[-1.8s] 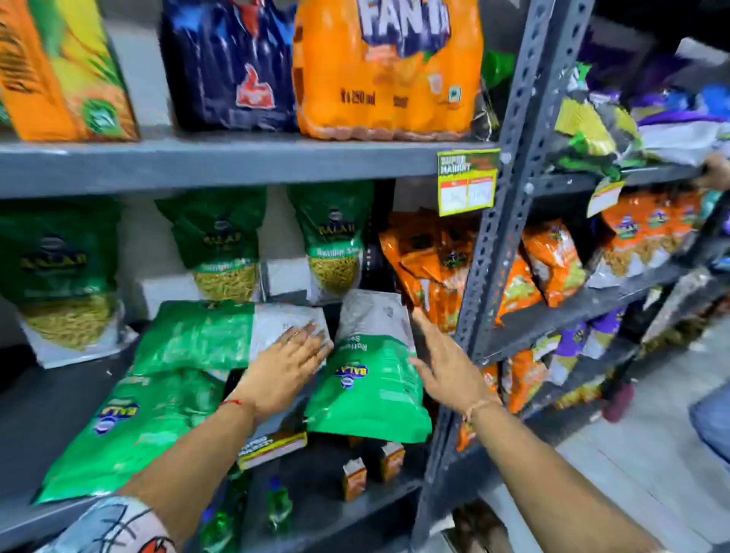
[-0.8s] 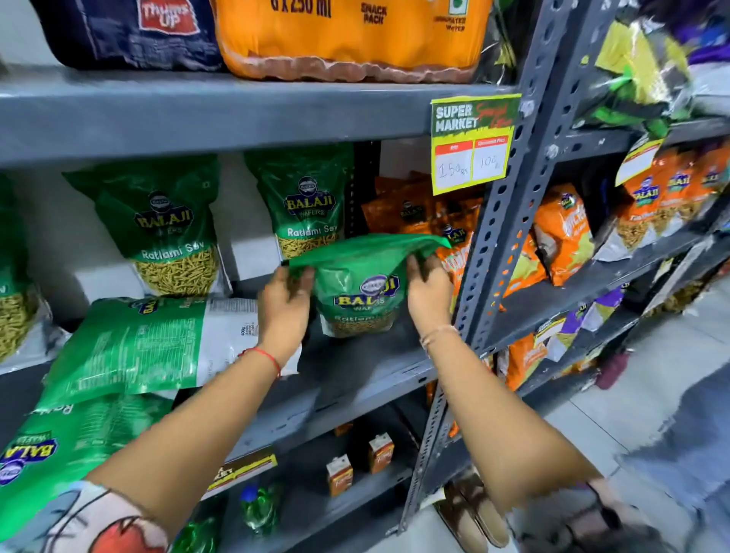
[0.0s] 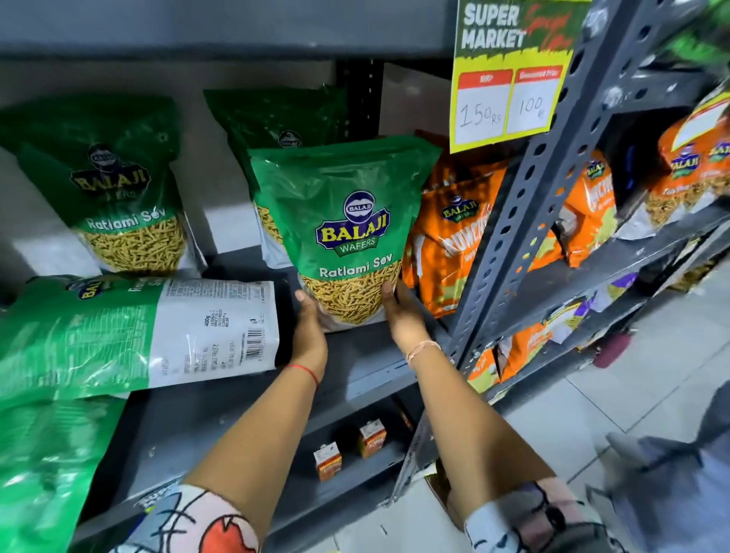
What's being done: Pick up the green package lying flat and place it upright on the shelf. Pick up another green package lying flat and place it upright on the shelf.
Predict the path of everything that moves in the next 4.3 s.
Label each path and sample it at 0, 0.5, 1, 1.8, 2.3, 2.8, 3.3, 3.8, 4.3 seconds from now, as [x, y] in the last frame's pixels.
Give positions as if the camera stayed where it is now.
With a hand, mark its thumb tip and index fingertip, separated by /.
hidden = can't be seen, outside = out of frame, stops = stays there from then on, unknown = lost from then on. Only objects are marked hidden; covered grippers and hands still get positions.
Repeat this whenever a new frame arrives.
green Balaji Ratlami Sev package: [348, 231] [361, 255] [361, 255] [375, 261] stops
green Balaji Ratlami Sev package: [135, 336] [135, 336] [135, 336] [125, 335] [160, 251] [181, 273] [196, 260] [197, 279] [205, 300]
left hand: [299, 287]/[321, 285] [304, 326]/[322, 332] [315, 325]/[328, 327] [202, 336]/[209, 341] [147, 348]/[158, 316] [182, 380]/[178, 348] [169, 352]/[151, 301] [192, 374]/[159, 337] [196, 406]/[157, 368]
right hand: [377, 278]/[382, 279] [400, 310]/[400, 307] [404, 311]/[404, 309] [181, 280]/[192, 278] [217, 309]/[239, 303] [204, 357]/[242, 320] [223, 357]/[247, 315] [252, 357]/[245, 353] [263, 380]/[261, 352]

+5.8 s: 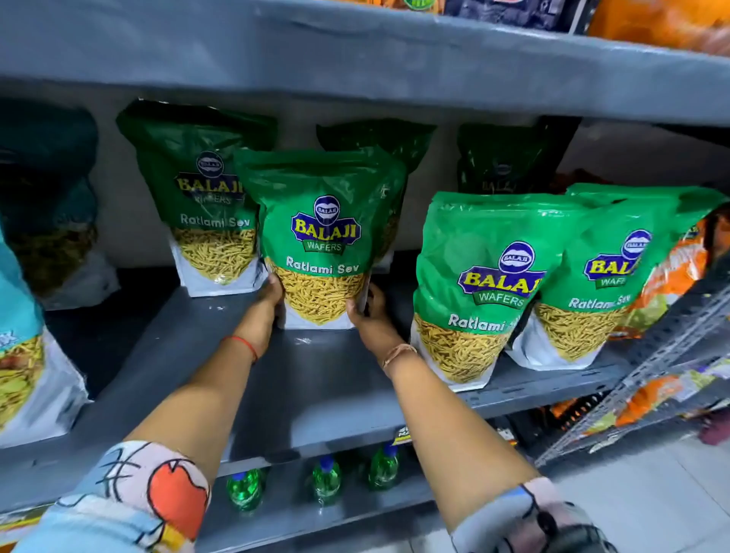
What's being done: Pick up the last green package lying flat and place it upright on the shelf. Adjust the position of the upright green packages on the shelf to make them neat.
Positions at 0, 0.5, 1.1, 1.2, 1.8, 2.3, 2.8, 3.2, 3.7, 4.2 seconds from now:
green Balaji Ratlami Sev package: [488, 288] [488, 288] [488, 288] [488, 288] [488, 288] [488, 288] [488, 288] [488, 288] [474, 287] [422, 291]
green Balaji Ratlami Sev package: [322, 237] [325, 273] [331, 299] [326, 295] [209, 304] [200, 311] [213, 300] [194, 314] stops
left hand: [277, 269]/[299, 296] [282, 317]/[292, 342] [298, 389]/[288, 354] [303, 390]/[290, 352] [191, 394]/[188, 359] [68, 264]/[85, 267] [194, 412]/[181, 375] [199, 443]/[163, 430] [452, 385]/[404, 327] [416, 391]/[380, 339]
right hand: [341, 301]/[351, 280] [349, 329]/[358, 321] [344, 371]/[366, 336] [344, 372]/[352, 343] [252, 384]/[254, 351] [285, 239]/[270, 240] [259, 404]/[264, 383] [307, 437]/[317, 389] [489, 377]/[500, 325] [444, 371]/[436, 344]

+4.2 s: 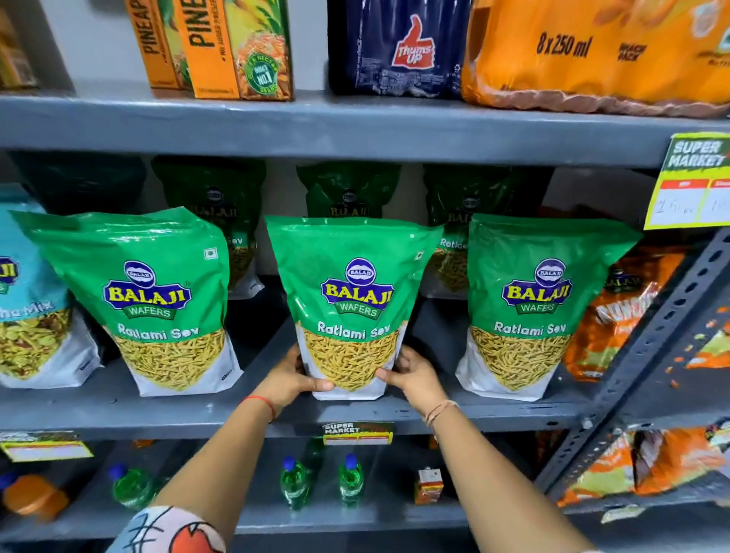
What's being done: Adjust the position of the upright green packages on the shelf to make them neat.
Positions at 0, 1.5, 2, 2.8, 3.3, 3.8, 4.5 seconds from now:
green Balaji Ratlami Sev package: [532, 306] [532, 306] [532, 306] [481, 301] [484, 305] [491, 306] [485, 304]
green Balaji Ratlami Sev package: [352, 303] [339, 302] [332, 303] stops
left hand: [337, 391]/[326, 345] [313, 388]/[309, 359] [423, 407]/[406, 410] [462, 353]/[448, 324] [446, 311]/[441, 292] [432, 294]/[451, 294] [460, 374]/[447, 347]
right hand: [380, 382]/[381, 357] [357, 384]/[364, 353] [474, 389]/[510, 375] [477, 361]/[496, 340] [551, 298]/[558, 287] [572, 258]/[560, 263] [490, 376]/[507, 351]

